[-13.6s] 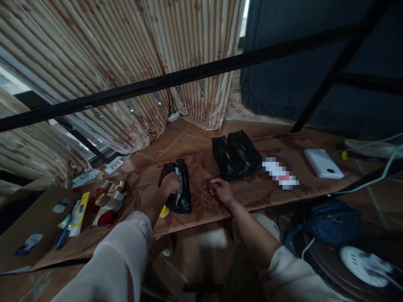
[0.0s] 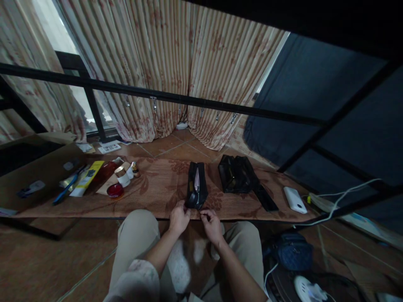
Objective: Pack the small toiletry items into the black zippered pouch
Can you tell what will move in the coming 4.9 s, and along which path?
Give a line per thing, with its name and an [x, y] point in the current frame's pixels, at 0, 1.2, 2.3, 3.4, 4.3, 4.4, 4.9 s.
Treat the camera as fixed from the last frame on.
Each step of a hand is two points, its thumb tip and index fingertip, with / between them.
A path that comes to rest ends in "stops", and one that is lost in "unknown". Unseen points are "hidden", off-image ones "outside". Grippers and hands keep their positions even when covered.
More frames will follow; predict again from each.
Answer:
right hand: [202, 215]/[200, 214] [192, 210]/[195, 208] [194, 207]/[193, 212] [193, 206]/[192, 211] [195, 198]/[194, 203] [195, 197]/[194, 202] [196, 191]/[195, 195]

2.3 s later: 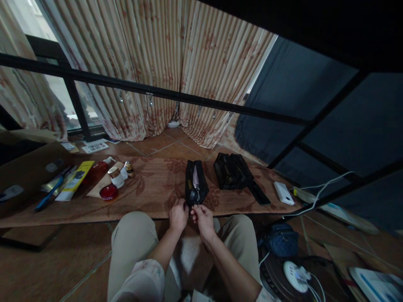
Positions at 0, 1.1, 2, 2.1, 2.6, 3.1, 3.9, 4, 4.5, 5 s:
left hand: [185, 206]/[186, 204] [185, 206]/[185, 203] [184, 207]/[186, 205] [184, 207]/[186, 205] [184, 207]/[186, 204] [186, 207]/[186, 202] [197, 202]/[186, 197] [198, 203]/[187, 198] [197, 204]/[188, 198] [190, 183]/[187, 176]
right hand: [195, 205]/[193, 210] [194, 204]/[193, 209] [196, 196]/[195, 201] [196, 195]/[195, 200] [198, 189]/[196, 193] [212, 196]/[207, 201] [209, 202]/[206, 203] [209, 202]/[206, 203] [208, 203]/[206, 203] [208, 191]/[205, 191]

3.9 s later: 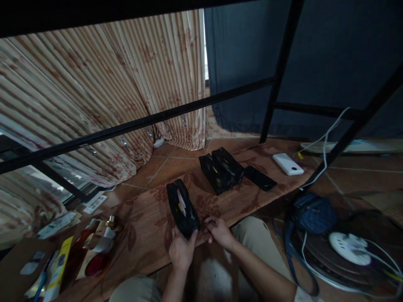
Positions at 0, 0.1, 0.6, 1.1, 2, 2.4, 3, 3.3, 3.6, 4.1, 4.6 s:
left hand: [194, 230]/[182, 228] [194, 230]/[183, 228] [194, 232]/[183, 229] [170, 218]/[166, 210] [180, 199]/[180, 201] [180, 202]/[182, 204] [188, 199]/[187, 205] [182, 205]/[187, 205] [185, 203]/[185, 198] [184, 207]/[185, 208] [184, 194]/[182, 198]
right hand: [205, 223]/[205, 224] [206, 224]/[205, 224] [206, 225]/[204, 224] [202, 208]/[200, 209] [198, 211]/[196, 213] [197, 211]/[194, 213] [197, 211]/[193, 211] [196, 210]/[193, 210] [197, 209]/[193, 209] [197, 209]/[193, 209] [197, 207]/[193, 205]

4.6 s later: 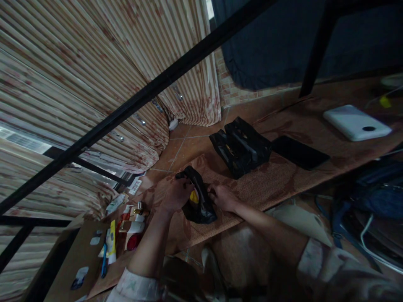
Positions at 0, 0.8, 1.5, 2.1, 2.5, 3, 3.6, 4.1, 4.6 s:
left hand: [192, 185]/[192, 189] [187, 190]/[187, 176] [186, 191]/[187, 182] [185, 194]/[181, 186] [181, 204]/[193, 197] [191, 208]/[193, 197] [204, 228]/[192, 198] [205, 228]/[193, 199] [204, 223]/[194, 199]
right hand: [211, 195]/[207, 193] [210, 194]/[207, 191] [205, 191]/[205, 192] [203, 191]/[205, 192] [203, 194]/[204, 191] [204, 199]/[202, 193] [206, 203]/[203, 188] [207, 199]/[204, 187] [207, 193]/[206, 192]

